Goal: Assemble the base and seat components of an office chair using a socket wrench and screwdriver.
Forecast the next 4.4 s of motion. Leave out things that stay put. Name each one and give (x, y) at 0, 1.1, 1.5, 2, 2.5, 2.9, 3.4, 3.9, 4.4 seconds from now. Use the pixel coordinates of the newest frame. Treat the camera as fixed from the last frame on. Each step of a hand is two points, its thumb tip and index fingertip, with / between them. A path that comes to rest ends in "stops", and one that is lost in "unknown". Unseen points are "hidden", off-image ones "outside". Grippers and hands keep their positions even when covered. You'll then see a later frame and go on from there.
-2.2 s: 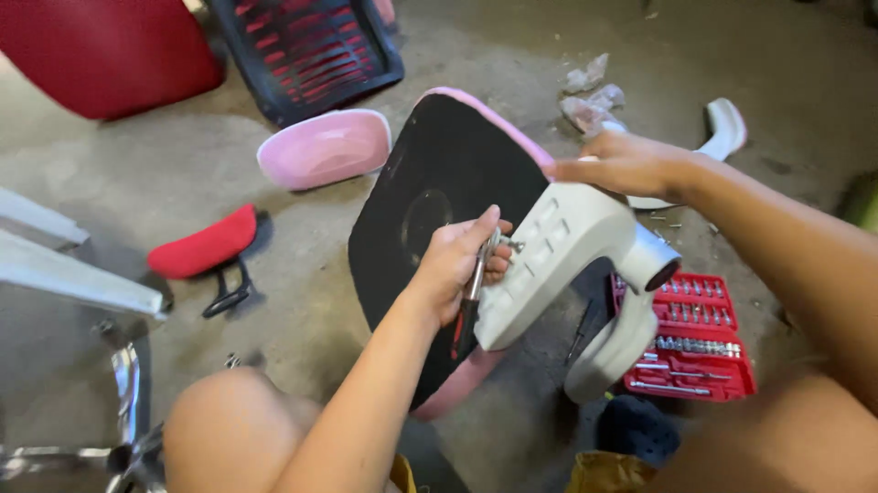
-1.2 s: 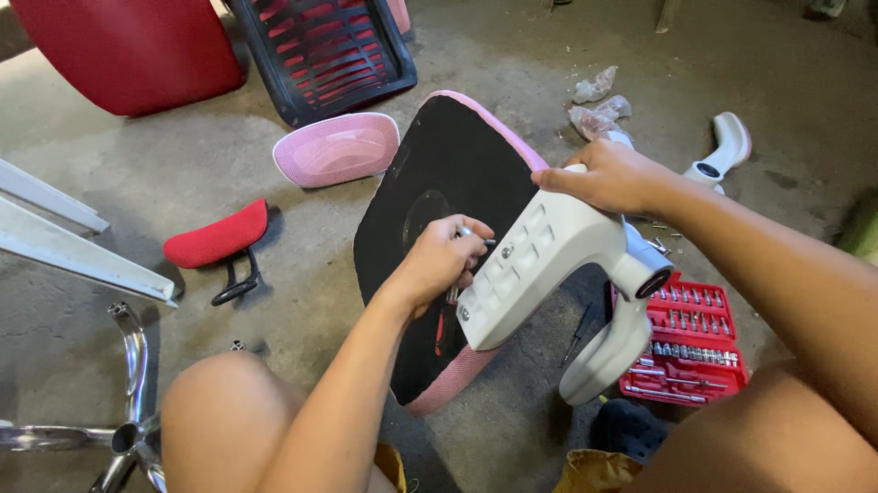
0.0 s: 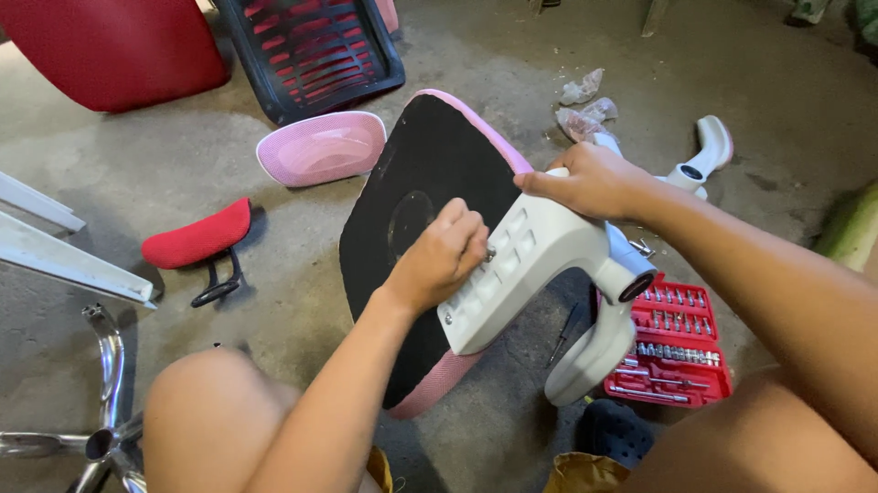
white chair armrest: (565, 242) (565, 241) (563, 238) (564, 240) (565, 240) (574, 218) (572, 219) (565, 222) (575, 212)
ratchet wrench with red and black handle: (446, 256) (417, 262) (436, 260) (433, 252) (419, 251) (480, 413) (524, 408) (477, 352) (422, 288)
small silver bolt: (490, 252) (488, 253) (484, 252) (480, 256) (470, 265) (482, 325) (491, 366) stops
small silver bolt: (447, 316) (447, 316) (447, 316) (447, 316) (447, 316) (447, 316) (447, 316) (447, 316) (447, 290)
left hand: (488, 240)/(479, 241) (490, 253)/(480, 251) (484, 264)/(485, 248) (476, 252)/(476, 249) (469, 284)/(465, 268) (534, 404)/(528, 399) (530, 426)/(514, 421) (422, 237)/(422, 256) (438, 258)/(435, 273)
right hand: (520, 186)/(558, 209) (524, 182)/(558, 202) (524, 178)/(551, 202) (519, 181)/(554, 205) (526, 180)/(558, 200) (548, 150)/(548, 169) (546, 146)/(544, 161) (541, 152)/(560, 168) (543, 147)/(555, 171)

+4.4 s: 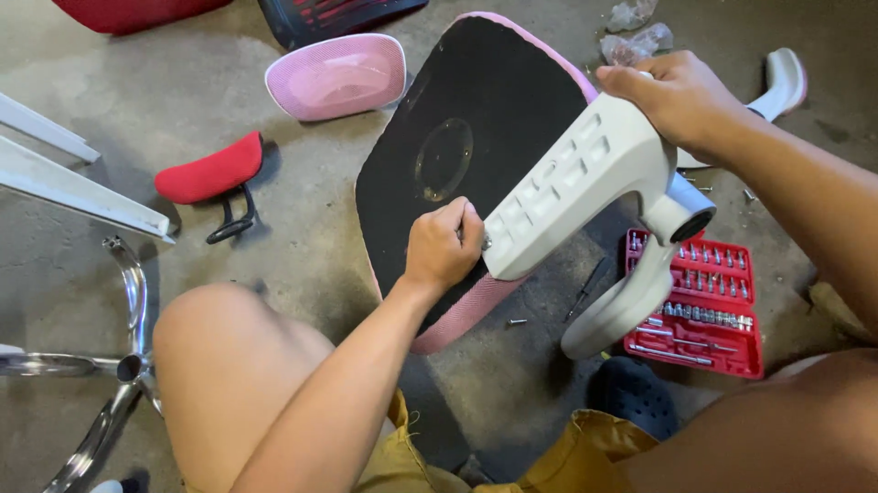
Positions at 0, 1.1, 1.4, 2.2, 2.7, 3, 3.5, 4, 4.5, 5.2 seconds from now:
white chair armrest: (631, 162) (632, 172) (633, 176) (620, 187) (637, 175) (627, 177) (633, 179) (630, 179) (630, 186) (630, 189)
ratchet wrench with red and black handle: (453, 240) (440, 251) (453, 267) (434, 251) (452, 239) (450, 240) (448, 241) (449, 238) (434, 226) (432, 242)
left hand: (472, 208)/(467, 225) (494, 215)/(484, 226) (466, 218)/(464, 236) (496, 205)/(485, 216) (480, 185)/(477, 206) (483, 190)/(477, 211) (479, 190)/(471, 210) (479, 191)/(472, 209) (492, 206)/(477, 218) (494, 197)/(479, 214)
right hand: (604, 81)/(612, 113) (606, 100)/(611, 116) (605, 101)/(615, 116) (616, 104)/(621, 133) (634, 98)/(634, 131) (648, 97)/(650, 128) (650, 97)/(655, 120) (654, 90)/(650, 130) stops

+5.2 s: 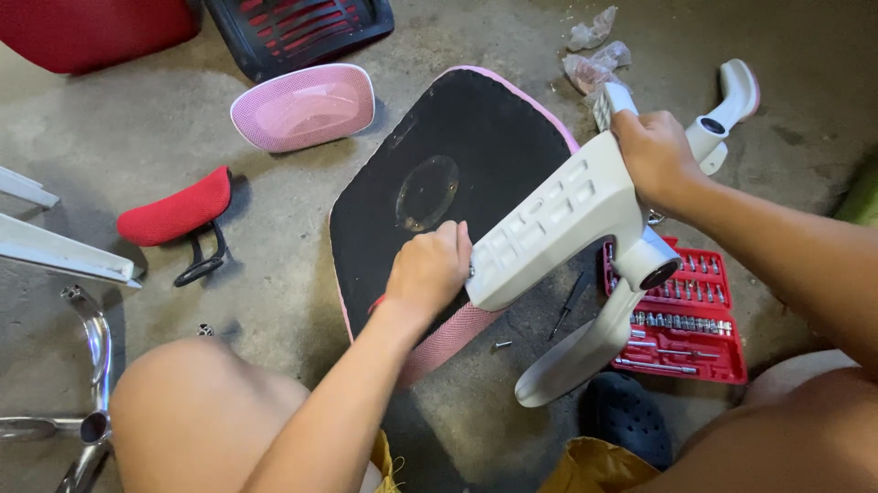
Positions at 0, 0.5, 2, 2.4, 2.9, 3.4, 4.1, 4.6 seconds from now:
pink seat cushion with black underside: (442, 208) (439, 211) (444, 213) (441, 228) (453, 227) (444, 214) (455, 223) (451, 222)
white chair armrest: (606, 208) (605, 211) (610, 215) (605, 219) (621, 213) (610, 212) (621, 212) (625, 213)
ratchet wrench with red and black handle: (412, 278) (413, 264) (486, 310) (466, 222) (423, 282) (516, 279) (419, 280) (502, 291)
left hand: (471, 228)/(457, 245) (470, 252)/(460, 260) (494, 343)/(493, 296) (510, 189)/(492, 144) (417, 255)/(395, 302) (574, 300)/(525, 293) (398, 258)/(395, 299) (547, 360)/(500, 358)
right hand: (620, 116)/(623, 153) (616, 122)/(625, 160) (624, 119)/(633, 159) (618, 132)/(633, 154) (621, 135)/(631, 153) (621, 118)/(627, 156) (628, 120)/(632, 160) (638, 125)/(640, 163)

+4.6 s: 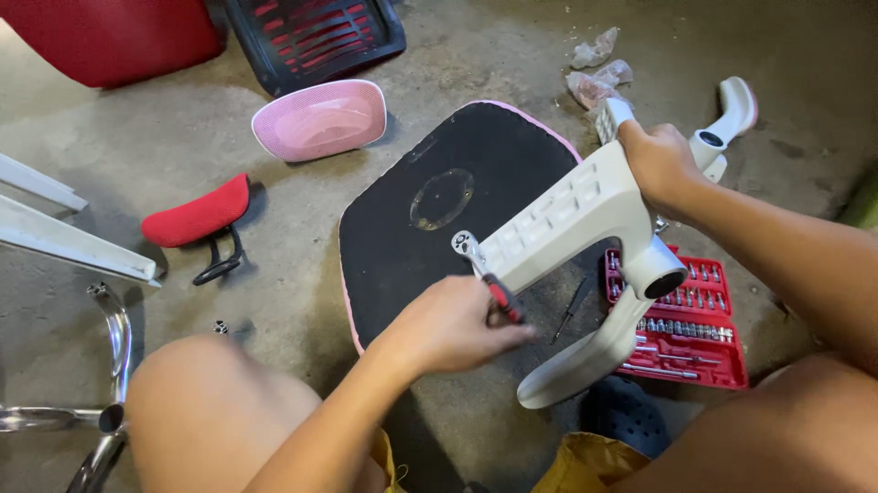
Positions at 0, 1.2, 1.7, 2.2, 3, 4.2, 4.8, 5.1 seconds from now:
white chair armrest: (615, 214) (626, 215) (618, 219) (589, 224) (607, 220) (617, 211) (591, 219) (592, 216)
ratchet wrench with red and black handle: (490, 279) (454, 282) (526, 213) (404, 255) (492, 281) (463, 278) (440, 242) (406, 251)
small silver bolt: hidden (489, 255) (469, 271) (456, 283) hidden (479, 253) (457, 272) (459, 277)
left hand: (529, 342)/(488, 342) (475, 335)/(412, 352) (573, 213)/(520, 212) (395, 234)/(401, 240) (548, 316)/(499, 342) (481, 326)/(450, 270) (483, 158)/(480, 153) (392, 220)/(377, 227)
right hand: (624, 130)/(628, 167) (640, 131)/(643, 166) (625, 132)/(636, 165) (588, 138)/(604, 170) (619, 134)/(629, 174) (628, 128)/(630, 166) (596, 131)/(611, 166) (587, 133)/(600, 165)

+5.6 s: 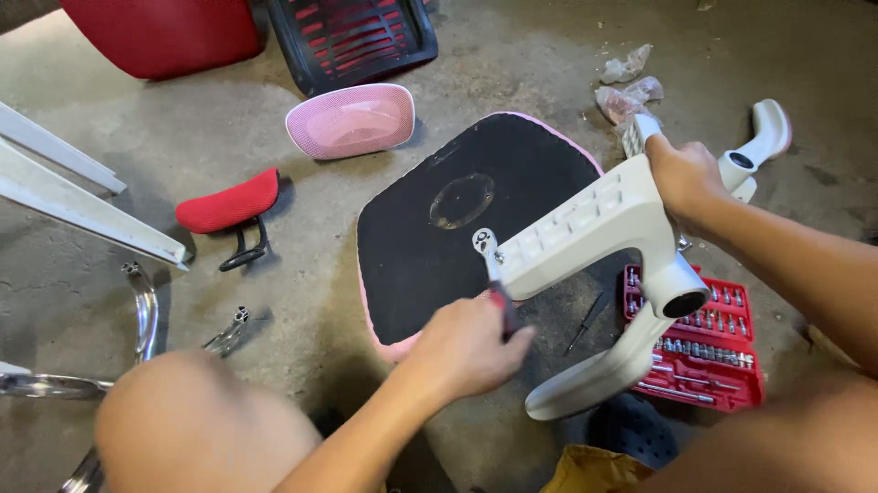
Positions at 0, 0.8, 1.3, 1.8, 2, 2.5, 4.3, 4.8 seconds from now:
pink seat cushion with black underside: (469, 222) (465, 259) stops
white chair armrest: (639, 223) (612, 233) (603, 231) (606, 235) (608, 235) (616, 237) outside (814, 205)
ratchet wrench with red and black handle: (495, 281) (425, 282) (433, 274) (431, 274) (430, 274) (418, 267) (479, 284) (514, 294)
small silver bolt: (499, 256) (469, 291) (463, 284) (461, 291) (462, 292) (458, 280) (516, 247) (559, 258)
left hand: (534, 332)/(497, 337) (435, 283)/(421, 286) (439, 252)/(438, 237) (447, 236)/(440, 219) (452, 233)/(441, 217) (440, 225)/(424, 209) (484, 225)/(487, 225) (524, 228)/(529, 230)
right hand: (654, 143)/(652, 182) (607, 169)/(618, 176) (602, 152)/(614, 167) (602, 165)/(613, 171) (604, 165)/(615, 171) (613, 166)/(626, 172) outside (763, 242)/(789, 242)

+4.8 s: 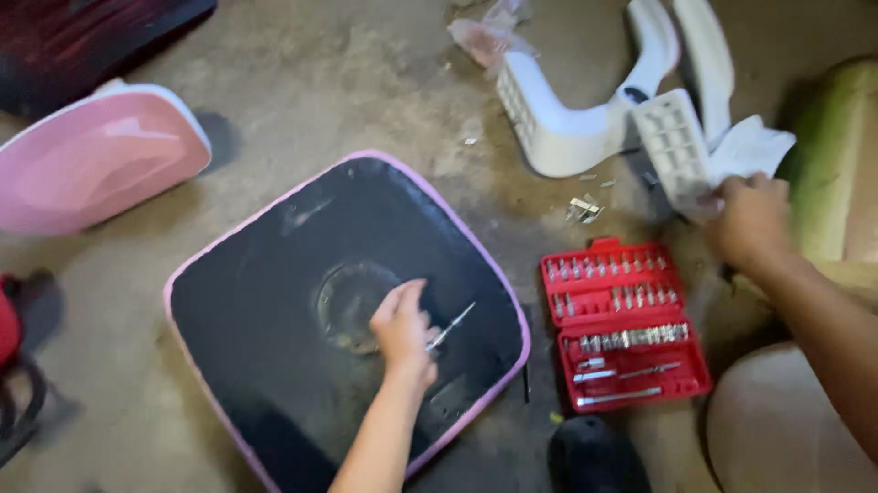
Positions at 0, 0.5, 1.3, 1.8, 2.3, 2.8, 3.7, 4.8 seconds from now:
white chair armrest: (601, 126) (601, 126) (601, 126) (601, 126) (601, 126) (588, 131) (633, 133) (673, 170)
ratchet wrench with red and black handle: (425, 342) (433, 367) (370, 338) (376, 329) (424, 297) (421, 279) stops
small silver bolt: (465, 312) (478, 371) hidden hidden hidden hidden hidden hidden
left hand: (411, 284)/(419, 282) (448, 316)/(455, 317) (397, 335)/(392, 326) (413, 348)/(406, 324) (428, 327)/(444, 279) (438, 311)/(439, 274) (469, 220)/(464, 200) (501, 399)/(504, 383)
right hand: (672, 218)/(696, 211) (493, 383)/(493, 377) (518, 407)/(495, 400) (521, 412)/(496, 398) (509, 233)/(511, 196) (511, 156)/(552, 116) (543, 198)/(574, 146) (566, 263)/(574, 211)

